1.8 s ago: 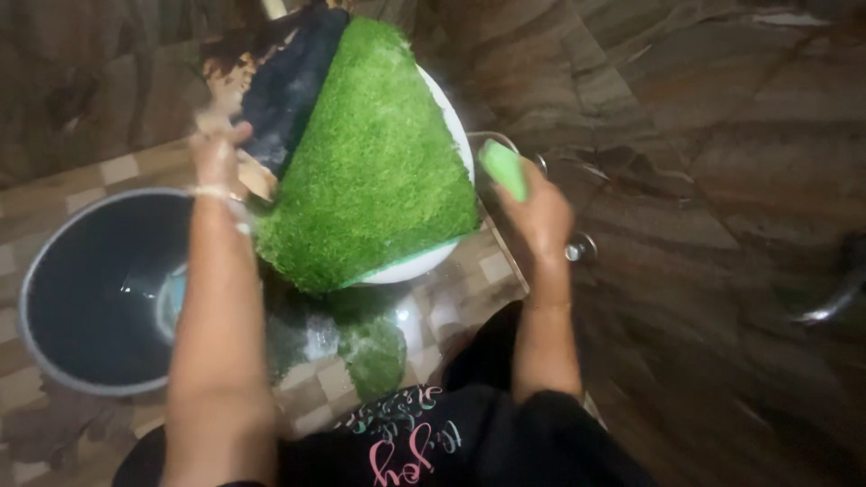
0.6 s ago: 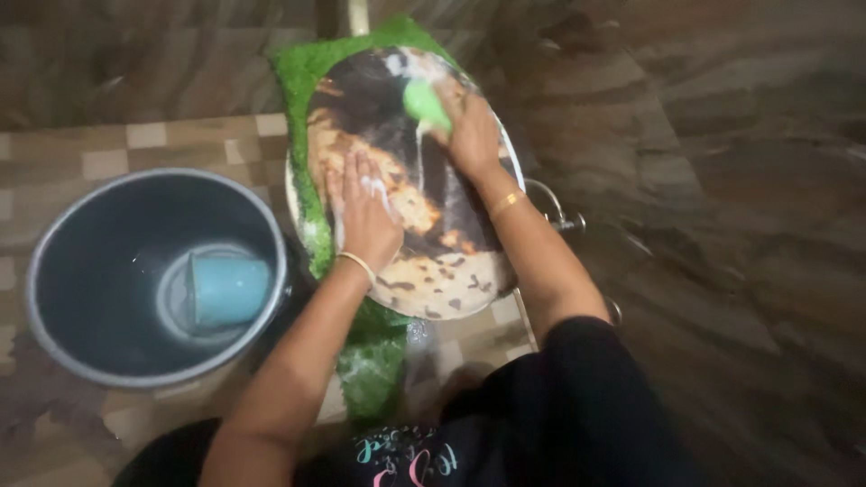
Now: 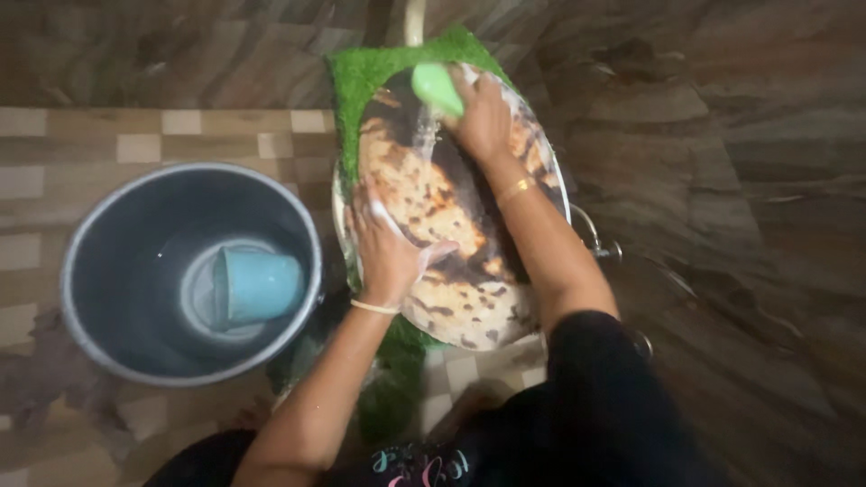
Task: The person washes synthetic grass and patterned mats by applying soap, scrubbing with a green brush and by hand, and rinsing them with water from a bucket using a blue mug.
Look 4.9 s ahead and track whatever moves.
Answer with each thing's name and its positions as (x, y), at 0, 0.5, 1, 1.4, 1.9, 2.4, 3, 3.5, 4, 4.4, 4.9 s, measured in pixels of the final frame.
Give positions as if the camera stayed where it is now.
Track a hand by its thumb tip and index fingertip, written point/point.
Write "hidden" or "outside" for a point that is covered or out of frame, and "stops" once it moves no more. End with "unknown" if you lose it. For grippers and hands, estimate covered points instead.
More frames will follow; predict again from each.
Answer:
green scrub brush: (441, 89) (381, 136) (366, 200) (378, 89) (450, 57) (537, 121) (498, 169) (389, 210) (368, 164) (510, 128) (490, 209)
oval brown and beige patterned mat: (457, 206) (464, 201) (460, 204) (464, 203) (464, 205) (463, 215) (471, 215) (478, 216) (477, 218) (461, 215) (468, 213)
left hand: (455, 246)/(363, 176) (446, 237)/(345, 178) (436, 237)/(346, 179) (446, 237)/(344, 181) (446, 239)/(345, 176) (449, 269)/(372, 173) (448, 272)/(371, 174) (449, 266)/(362, 186) (444, 278)/(362, 186) (441, 284)/(374, 188) (443, 294)/(392, 184)
right hand: (440, 122)/(451, 73) (383, 170)/(392, 103) (373, 204)/(357, 161) (377, 127)/(387, 78) (438, 80)/(467, 39) (507, 135)/(546, 102) (488, 192)/(504, 139) (398, 237)/(391, 178) (391, 179)/(388, 141) (489, 144)/(516, 113) (480, 230)/(493, 181)

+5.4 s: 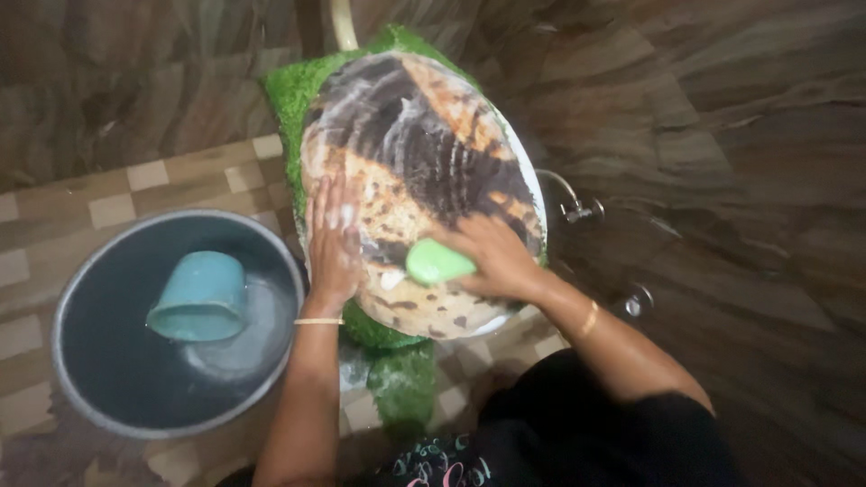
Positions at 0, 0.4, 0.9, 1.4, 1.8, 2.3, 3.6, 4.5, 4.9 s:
green scrub brush: (441, 262) (427, 100) (480, 144) (462, 250) (438, 207) (463, 161) (407, 127) (373, 76) (349, 104)
oval brown and beige patterned mat: (422, 195) (410, 196) (413, 196) (410, 189) (411, 180) (414, 196) (428, 215) stops
left hand: (371, 228)/(353, 182) (359, 221)/(361, 188) (352, 222)/(356, 189) (353, 222)/(354, 191) (351, 213)/(303, 187) (362, 221)/(323, 188) (352, 220)/(320, 185) (397, 231)/(286, 191) (394, 231)/(285, 187)
right hand: (450, 278)/(430, 225) (419, 134)/(430, 86) (464, 178)/(478, 127) (458, 269)/(467, 212) (433, 241)/(439, 187) (448, 194)/(467, 143) (411, 162)/(414, 126) (359, 118)/(374, 61) (359, 131)/(369, 81)

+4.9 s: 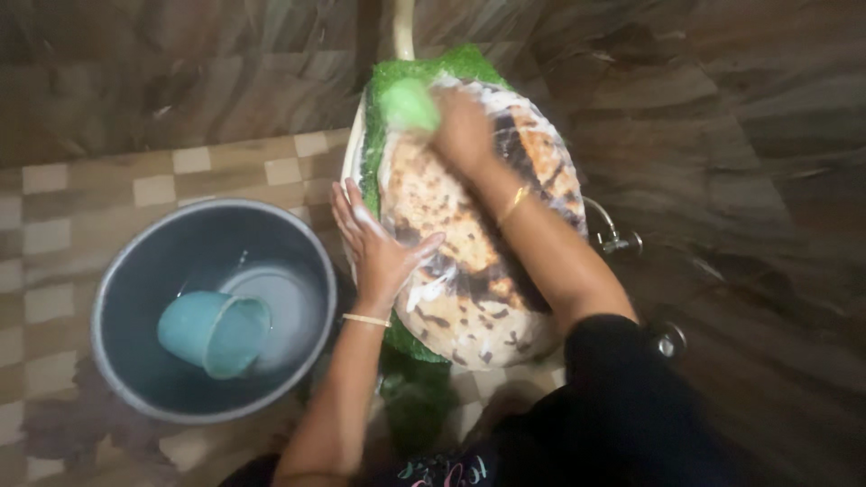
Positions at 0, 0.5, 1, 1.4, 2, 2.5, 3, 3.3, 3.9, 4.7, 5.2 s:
green scrub brush: (411, 107) (476, 84) (519, 111) (501, 147) (497, 103) (500, 102) (505, 111) (381, 180) (420, 263) (518, 237) (438, 264)
left hand: (442, 237)/(344, 182) (440, 235)/(344, 181) (436, 238)/(343, 180) (440, 262)/(354, 179) (440, 269)/(357, 180) (440, 264)/(346, 177) (437, 266)/(347, 176) (437, 265)/(342, 178) (360, 222)/(368, 183) (372, 237)/(366, 186) (401, 215)/(385, 182)
right hand: (416, 135)/(434, 87) (459, 115)/(484, 75) (495, 134)/(520, 103) (480, 172)/(497, 132) (478, 122)/(499, 89) (479, 122)/(501, 85) (481, 133)/(509, 91) (397, 207)/(399, 148) (432, 286)/(419, 228) (502, 262)/(519, 211) (440, 289)/(450, 223)

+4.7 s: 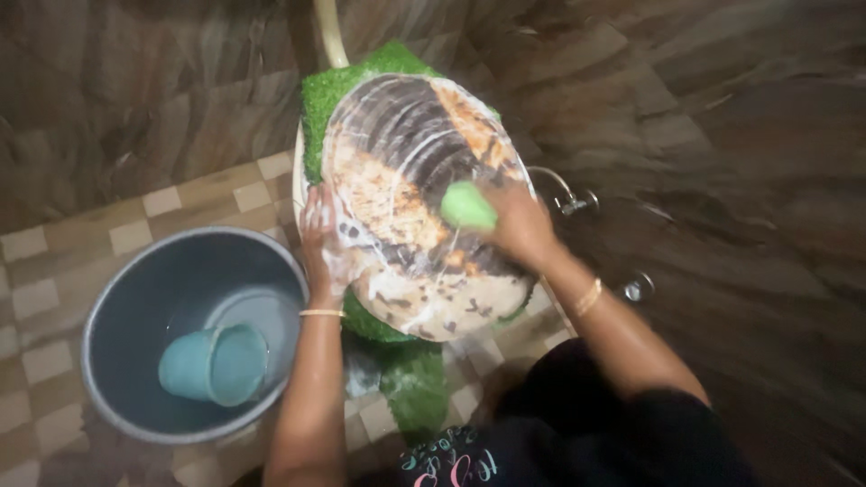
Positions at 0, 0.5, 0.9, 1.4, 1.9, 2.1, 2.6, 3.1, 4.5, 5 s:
green scrub brush: (471, 207) (397, 242) (427, 207) (361, 111) (369, 120) (378, 126) (425, 104) (443, 108) (410, 163) (367, 145)
left hand: (334, 228)/(324, 185) (359, 205)/(340, 177) (429, 226)/(413, 183) (381, 129)/(364, 107) (387, 138)/(374, 125) (408, 158)/(393, 133) (447, 123)/(435, 94) (462, 129)/(449, 99) (429, 180)/(419, 142) (388, 163)/(370, 133)
right hand: (461, 233)/(468, 182) (404, 264)/(401, 202) (444, 230)/(462, 181) (464, 227)/(482, 187) (406, 337)/(381, 311) (406, 339)/(378, 313) (414, 338)/(390, 311) (409, 314)/(392, 299) (499, 213)/(490, 185) (448, 204)/(454, 175)

